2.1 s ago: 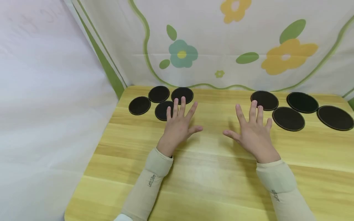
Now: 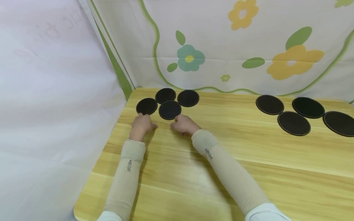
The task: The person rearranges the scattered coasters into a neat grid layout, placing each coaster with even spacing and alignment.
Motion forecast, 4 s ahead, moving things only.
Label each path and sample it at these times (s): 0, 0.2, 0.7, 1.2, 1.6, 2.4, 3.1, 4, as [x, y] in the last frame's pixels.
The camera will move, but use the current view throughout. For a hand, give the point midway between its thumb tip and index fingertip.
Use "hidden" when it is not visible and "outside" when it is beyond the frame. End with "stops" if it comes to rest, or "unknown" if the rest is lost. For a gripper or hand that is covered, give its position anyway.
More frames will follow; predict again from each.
round black coaster: [170, 110] [170, 110] [170, 109] [172, 106] [174, 102] [174, 120] [174, 129] [174, 130]
left hand: [152, 123] [154, 122] [165, 109] [162, 104] [165, 99] [167, 118] [167, 125] [153, 110]
right hand: [171, 123] [170, 124] [182, 112] [183, 106] [185, 99] [183, 117] [183, 127] [181, 127]

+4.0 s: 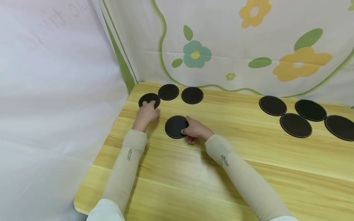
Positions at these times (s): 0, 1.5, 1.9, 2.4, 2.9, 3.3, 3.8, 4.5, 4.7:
round black coaster: [149, 101] [159, 108] [158, 107] [162, 103] [173, 102] [186, 109] [192, 114] [199, 120] [204, 123]
left hand: [156, 106] [152, 109] [149, 107] [152, 103] [163, 102] [176, 107] [184, 114] [191, 117] [196, 120]
right hand: [184, 124] [165, 111] [165, 109] [172, 103] [182, 99] [194, 104] [200, 110] [209, 115] [214, 120]

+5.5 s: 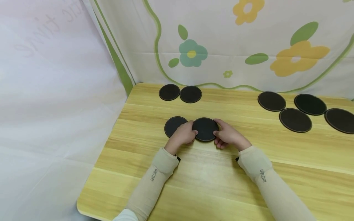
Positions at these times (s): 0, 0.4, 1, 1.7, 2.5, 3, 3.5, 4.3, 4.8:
round black coaster: [191, 94] [191, 94] [191, 94] [191, 95] [206, 100] [207, 95] [209, 94] [214, 101] [218, 105]
left hand: [196, 126] [195, 125] [197, 124] [192, 100] [201, 98] [198, 93] [199, 93] [203, 98] [208, 101]
right hand: [214, 125] [214, 126] [213, 125] [215, 111] [216, 104] [220, 94] [224, 93] [230, 101] [231, 102]

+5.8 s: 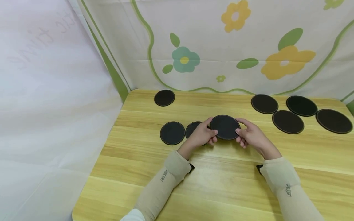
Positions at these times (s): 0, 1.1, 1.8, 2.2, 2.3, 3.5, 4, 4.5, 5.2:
round black coaster: [225, 127] [228, 135] stops
round black coaster: [164, 98] [164, 98] [164, 98] [164, 98] [164, 98] [204, 107] [207, 106] [216, 99] [228, 105]
left hand: [216, 124] [220, 134] [221, 134] [217, 128] [212, 122] [196, 102] [199, 105] [207, 98] [218, 102]
right hand: [237, 124] [239, 133] [237, 133] [236, 132] [237, 132] [227, 110] [219, 108] [228, 98] [239, 103]

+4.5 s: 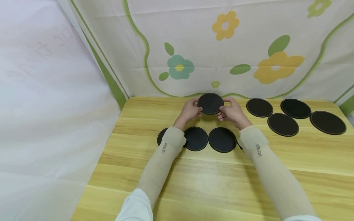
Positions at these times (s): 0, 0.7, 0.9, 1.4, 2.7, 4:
round black coaster: [211, 104] [222, 109] [225, 114] [233, 122] [255, 128] [256, 138]
left hand: [203, 103] [213, 107] [216, 110] [224, 118] [246, 123] [249, 133]
right hand: [223, 103] [233, 107] [237, 110] [247, 116] [270, 123] [272, 136]

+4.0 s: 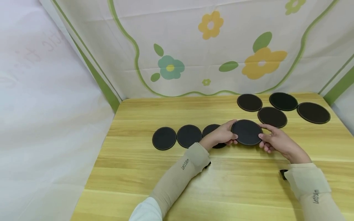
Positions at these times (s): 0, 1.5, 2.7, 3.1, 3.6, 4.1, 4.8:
round black coaster: [272, 117] [272, 117] [277, 123] [279, 125] [286, 130] [285, 126] [279, 115]
left hand: [239, 128] [239, 134] [273, 121] [277, 121] [279, 122] [284, 124] [268, 113]

